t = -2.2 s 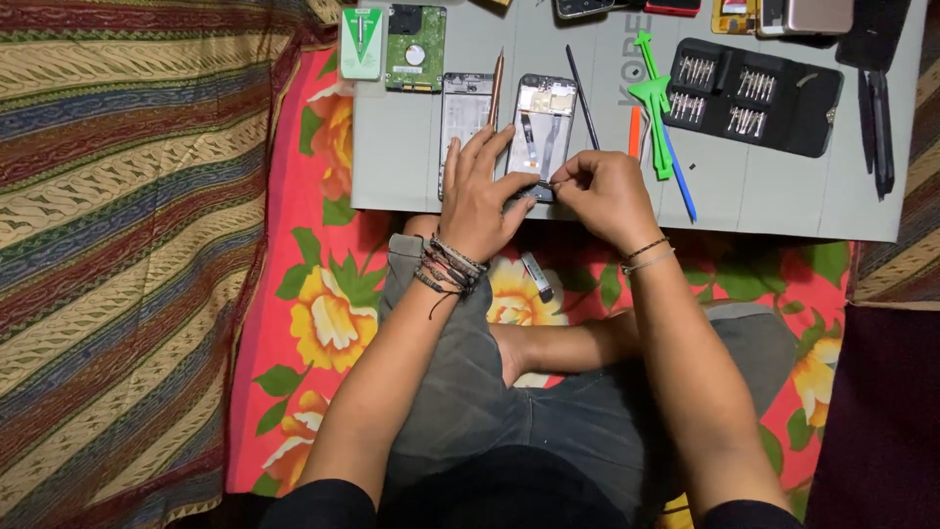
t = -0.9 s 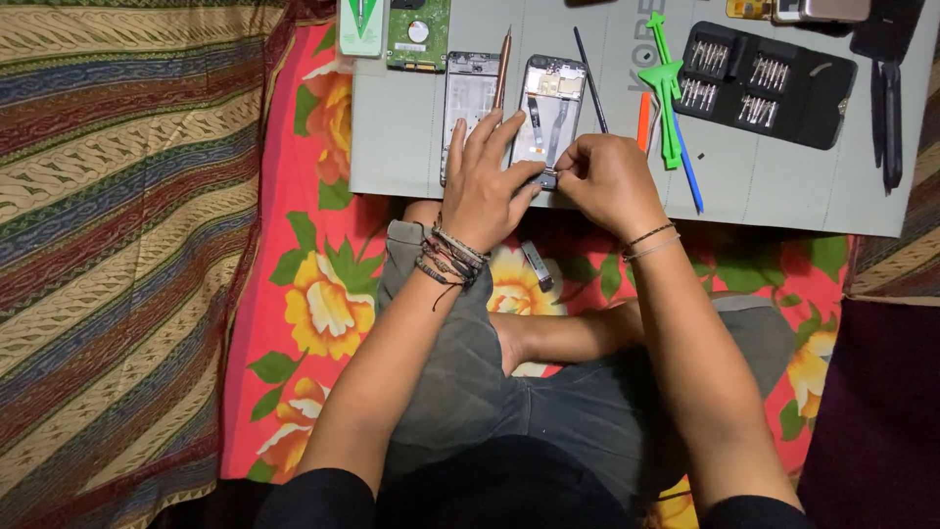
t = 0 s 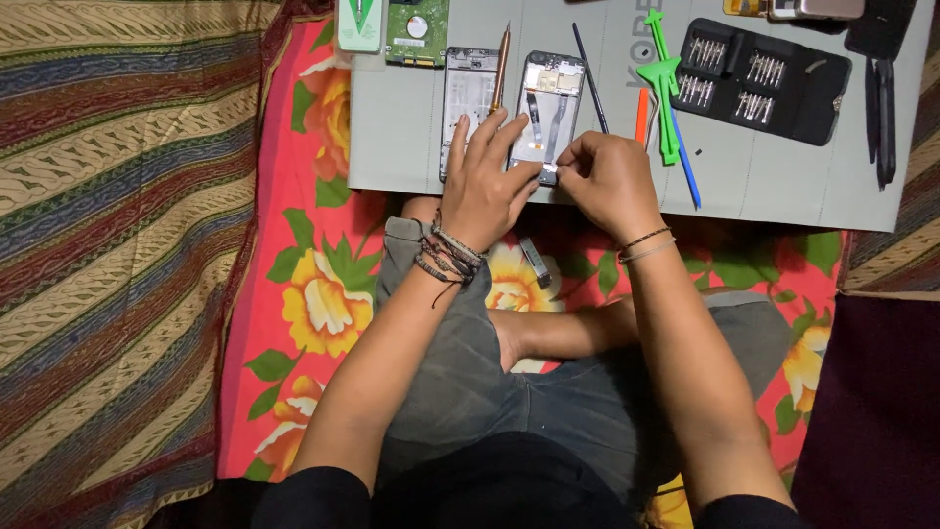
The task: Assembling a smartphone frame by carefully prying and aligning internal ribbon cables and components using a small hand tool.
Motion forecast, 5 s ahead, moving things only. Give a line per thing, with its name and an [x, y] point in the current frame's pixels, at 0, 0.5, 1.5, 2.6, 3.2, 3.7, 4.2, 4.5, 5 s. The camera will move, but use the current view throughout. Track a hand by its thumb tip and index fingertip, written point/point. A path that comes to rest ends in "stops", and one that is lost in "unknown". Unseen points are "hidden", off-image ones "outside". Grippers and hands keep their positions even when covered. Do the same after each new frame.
opened black smartphone with ribbon cables: [546, 118] [546, 118] [546, 118] [546, 118] [546, 118] [547, 124] [549, 124] [547, 130] [563, 144]
left hand: [538, 179]/[535, 168] [541, 176]/[534, 171] [526, 182]/[521, 179] [527, 181]/[525, 172] [537, 177]/[535, 175] [542, 181]/[540, 176] [538, 182]/[540, 168] [543, 184]/[555, 168] [547, 207]/[545, 170]
right hand: [570, 174]/[567, 169] [574, 165]/[567, 157] [558, 170]/[567, 169] [571, 197]/[566, 173] [564, 200]/[558, 179] [554, 185]/[551, 181] [568, 194]/[569, 189] [567, 196]/[574, 190] [584, 203]/[583, 196]

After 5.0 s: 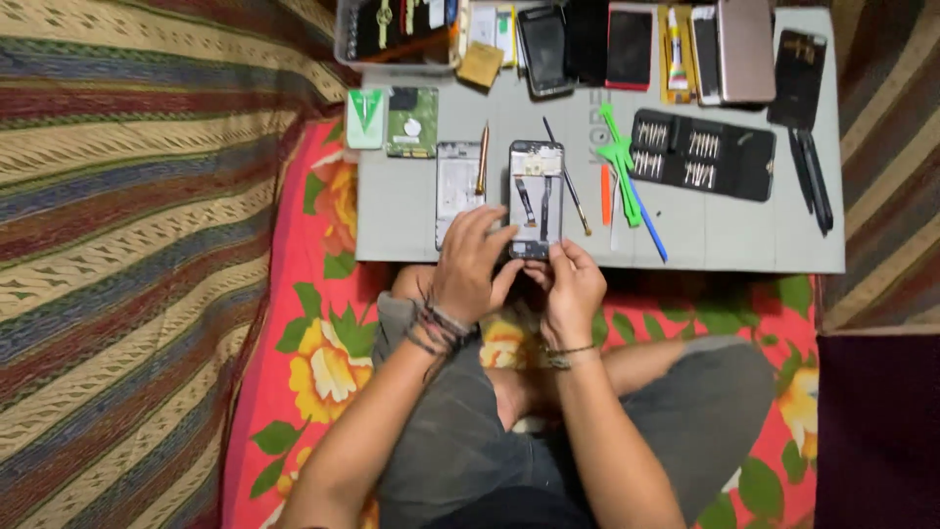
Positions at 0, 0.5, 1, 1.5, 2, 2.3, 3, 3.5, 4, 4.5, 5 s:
opened black smartphone with ribbon cables: [535, 198] [512, 180] [507, 177] [508, 186] [511, 188] [502, 190] [507, 186] [535, 150] [512, 162] stops
copper precision screwdriver: [482, 159] [482, 159] [482, 159] [482, 159] [482, 159] [482, 159] [482, 159] [482, 159] [482, 159] [482, 159] [434, 138]
left hand: [524, 255]/[517, 224] [512, 240]/[474, 202] [532, 294]/[469, 206] [540, 309]/[473, 216] [540, 302]/[481, 222] [533, 294]/[481, 218] [528, 251]/[478, 205] [511, 250]/[506, 225] [513, 217]/[512, 204] [460, 200]/[455, 189] [459, 162]/[445, 155]
right hand: [559, 248]/[559, 241] [551, 252]/[556, 236] [571, 274]/[566, 241] [576, 283]/[566, 249] [568, 301]/[578, 265] [557, 303]/[575, 267] [550, 248]/[552, 236] [561, 194]/[564, 190] [542, 197]/[546, 196] [576, 220]/[576, 209] [536, 208]/[533, 199]

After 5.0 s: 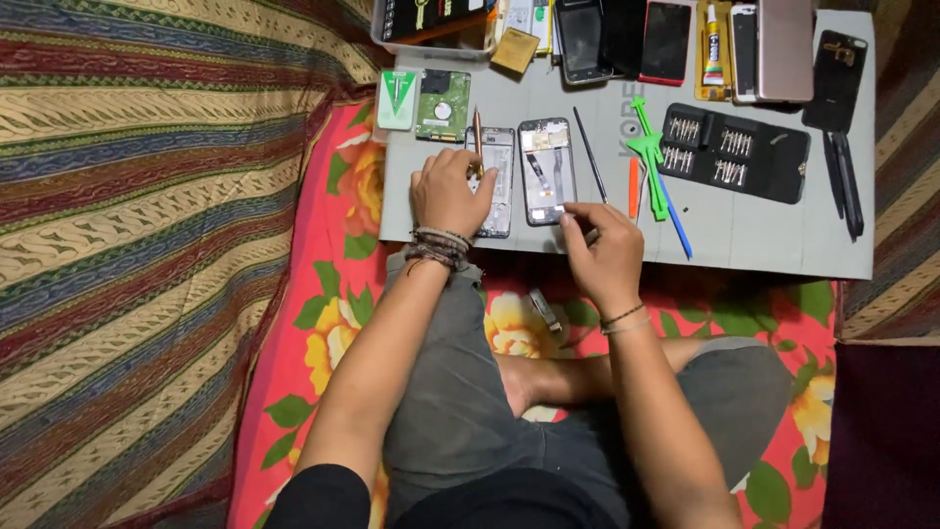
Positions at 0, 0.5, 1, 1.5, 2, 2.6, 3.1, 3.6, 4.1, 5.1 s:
copper precision screwdriver: [477, 143] [472, 130] [511, 188] [511, 233] [530, 240] [521, 233] [511, 215] [523, 212] [524, 221] [528, 222]
left hand: [492, 171]/[478, 163] [470, 152]/[467, 143] [503, 230]/[494, 221] [476, 201]/[485, 200] [485, 208]/[485, 214] [450, 204]/[452, 200] [455, 206]/[459, 202] [456, 207]/[460, 200] [473, 212]/[474, 205] [474, 214]/[476, 213]
right hand: [564, 219]/[562, 211] [560, 271]/[554, 261] [502, 238]/[500, 201] [516, 241]/[508, 221] [516, 222]/[508, 209] [503, 223]/[509, 217] [499, 206]/[503, 202] [506, 204]/[515, 198] [513, 216]/[523, 213] [514, 220]/[525, 216]

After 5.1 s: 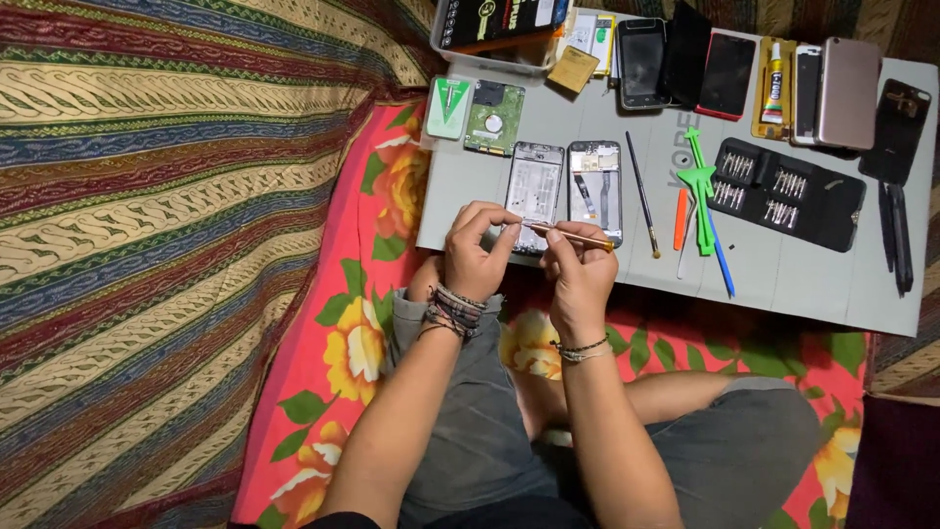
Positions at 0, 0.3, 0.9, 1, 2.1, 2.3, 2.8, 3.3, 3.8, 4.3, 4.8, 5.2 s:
copper precision screwdriver: [568, 235] [568, 236] [575, 236] [576, 236] [580, 232] [582, 232] [580, 235] [573, 236] [571, 243] [595, 259] [598, 278] [601, 287]
left hand: [517, 222]/[519, 222] [518, 225]/[521, 226] [521, 227]/[523, 227] [522, 228]/[524, 228] [525, 233]/[526, 232] [527, 233]/[531, 232] [526, 232]/[529, 233] [521, 227]/[526, 226] [527, 230]/[524, 231] [531, 235]/[537, 231] [532, 251]/[542, 243] [531, 261]/[545, 252]
right hand: [553, 232]/[563, 229] [552, 232]/[562, 228] [553, 232]/[563, 228] [553, 231]/[563, 228] [561, 227]/[567, 224] [566, 224]/[569, 224] [565, 223]/[568, 229] [567, 223]/[566, 229] [568, 229]/[565, 234] [592, 242]/[594, 243] [587, 261]/[592, 265] [584, 268]/[591, 272]

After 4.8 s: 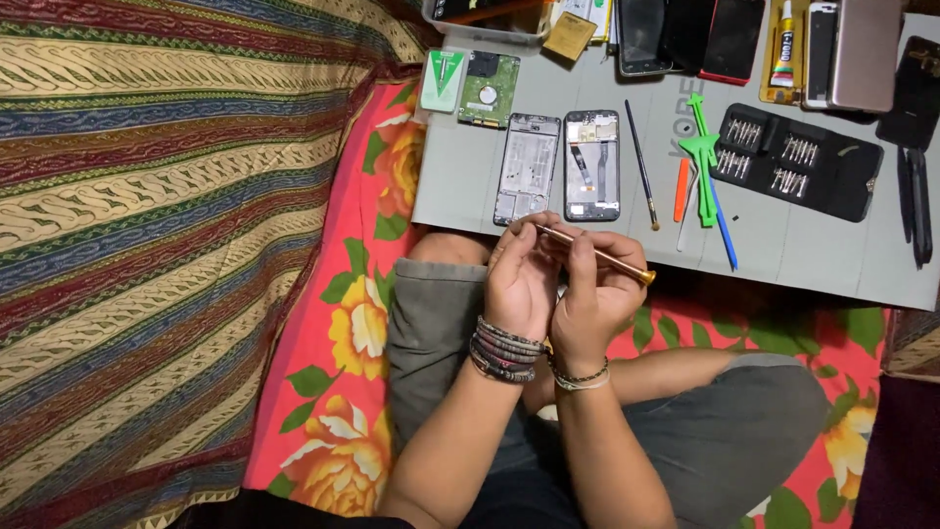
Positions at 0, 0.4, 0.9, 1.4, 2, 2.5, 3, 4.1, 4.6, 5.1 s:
copper precision screwdriver: [596, 253] [599, 261] [602, 270] [608, 268] [614, 252] [612, 192] [601, 190] [573, 189] stops
left hand: [531, 227]/[541, 219] [530, 237]/[544, 228] [536, 239]/[547, 231] [540, 245]/[549, 242] [555, 250]/[559, 225] [568, 265]/[572, 222] [567, 268]/[568, 231] [564, 266]/[563, 240] stops
right hand: [584, 236]/[591, 241] [581, 243]/[588, 247] [579, 246]/[592, 252] [583, 247]/[593, 257] [611, 235]/[605, 244] [584, 188]/[594, 189] [569, 193]/[585, 192] [574, 179]/[592, 169] [571, 187]/[597, 172] [581, 186]/[584, 171]

